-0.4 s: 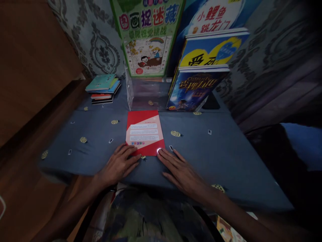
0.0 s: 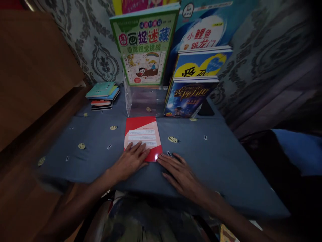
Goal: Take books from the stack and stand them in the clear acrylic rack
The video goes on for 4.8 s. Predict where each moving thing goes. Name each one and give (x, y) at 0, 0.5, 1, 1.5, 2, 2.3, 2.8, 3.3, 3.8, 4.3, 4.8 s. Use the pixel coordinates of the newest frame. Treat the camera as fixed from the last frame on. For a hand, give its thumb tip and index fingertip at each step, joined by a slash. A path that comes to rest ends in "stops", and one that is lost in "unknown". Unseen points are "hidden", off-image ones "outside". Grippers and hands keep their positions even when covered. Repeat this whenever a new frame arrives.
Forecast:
red children's picture puzzle book: (142, 138) (143, 139) (142, 139) (140, 138) (131, 135) (125, 129) (135, 145) stops
left hand: (147, 163)/(149, 150) (143, 160)/(147, 156) (142, 162)/(148, 154) (141, 162)/(145, 156) (114, 148)/(123, 145) (110, 103)/(117, 101) (127, 121)/(132, 119) (124, 132)/(128, 126) stops
right hand: (164, 172)/(154, 160) (164, 162)/(154, 151) (159, 159)/(152, 149) (159, 158)/(153, 147) (150, 138)/(144, 136) (144, 143)/(146, 149) (145, 150)/(147, 155) (151, 139)/(153, 145) (135, 135)/(132, 127) (145, 130)/(141, 124) (149, 128)/(145, 123)

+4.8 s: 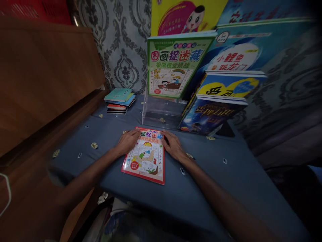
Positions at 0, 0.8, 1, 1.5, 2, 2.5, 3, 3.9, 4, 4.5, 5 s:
left hand: (138, 137)/(141, 133) (148, 137)/(153, 133) (162, 141)/(163, 137) (164, 140)/(162, 137) (159, 135)/(157, 140) (162, 141)/(158, 142) (139, 181)/(149, 163) (145, 166)/(150, 162) (144, 166)/(149, 162) (146, 174)/(150, 168) (139, 154)/(143, 146)
right hand: (162, 139)/(158, 133) (166, 137)/(160, 131) (167, 137)/(161, 130) (169, 137)/(164, 129) (171, 136)/(168, 126) (170, 136)/(167, 124) (160, 139)/(157, 130) (157, 148)/(153, 143) (156, 150)/(153, 144) (151, 166)/(149, 144) (150, 171)/(149, 146)

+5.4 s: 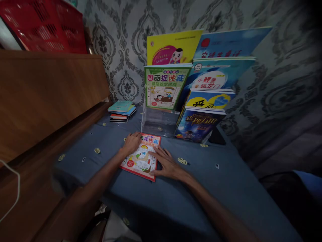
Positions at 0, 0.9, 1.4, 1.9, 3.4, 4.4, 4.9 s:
left hand: (140, 139)/(142, 135) (139, 138)/(143, 134) (139, 138)/(142, 134) (139, 139)/(142, 135) (147, 142)/(150, 143) (148, 171)/(155, 170) (158, 146)/(162, 144)
right hand: (149, 174)/(149, 153) (147, 145)/(152, 137) (145, 147)/(151, 138) (139, 166)/(145, 150) (139, 166)/(145, 148) (159, 145)/(158, 139) unknown

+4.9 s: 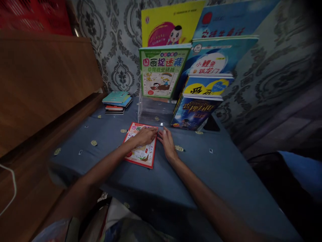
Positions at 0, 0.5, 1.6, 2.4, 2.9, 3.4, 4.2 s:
red children's picture puzzle book: (140, 144) (139, 144) (141, 145) (143, 148) (144, 143) (147, 131) (144, 132)
left hand: (155, 136)/(159, 133) (151, 162)/(157, 157) (136, 132)/(136, 127) (135, 130)/(135, 129) (135, 124)/(135, 122) (129, 112)/(133, 112) (128, 130)/(128, 125)

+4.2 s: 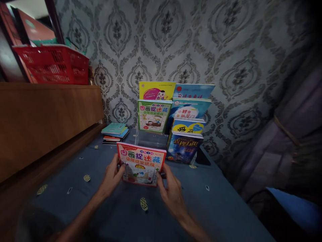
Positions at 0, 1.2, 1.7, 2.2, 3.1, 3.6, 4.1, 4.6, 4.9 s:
red children's picture puzzle book: (141, 167) (154, 110) (156, 114) (154, 116) stops
right hand: (158, 173)/(155, 163) (165, 115)/(167, 107) (167, 116)/(167, 112) (165, 118)/(168, 107) (165, 111)/(164, 103) (166, 110)/(164, 103) (166, 111)/(164, 105) (165, 118)/(161, 111) (148, 165)/(141, 160)

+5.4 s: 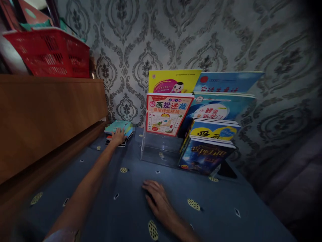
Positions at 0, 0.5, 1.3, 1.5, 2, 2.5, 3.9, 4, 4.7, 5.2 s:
teal paperback book: (118, 126) (119, 128) (116, 133) (113, 140) (112, 163) (114, 164) (139, 218) (139, 217) (141, 216) (145, 211)
left hand: (126, 135)/(124, 129) (124, 136)/(123, 132) (118, 143)/(120, 141) (116, 151)/(117, 150) (116, 178)/(117, 176) (114, 155)/(113, 149) (131, 180)/(132, 175) (133, 181)/(135, 175) (137, 180)/(141, 174) (148, 174)/(152, 171)
right hand: (148, 195)/(142, 187) (148, 195)/(141, 188) (147, 195)/(140, 188) (147, 195)/(140, 188) (146, 195)/(140, 188) (146, 195)/(139, 188) (152, 191)/(147, 183) (148, 199)/(142, 188) (155, 195)/(154, 181) (167, 197)/(164, 185)

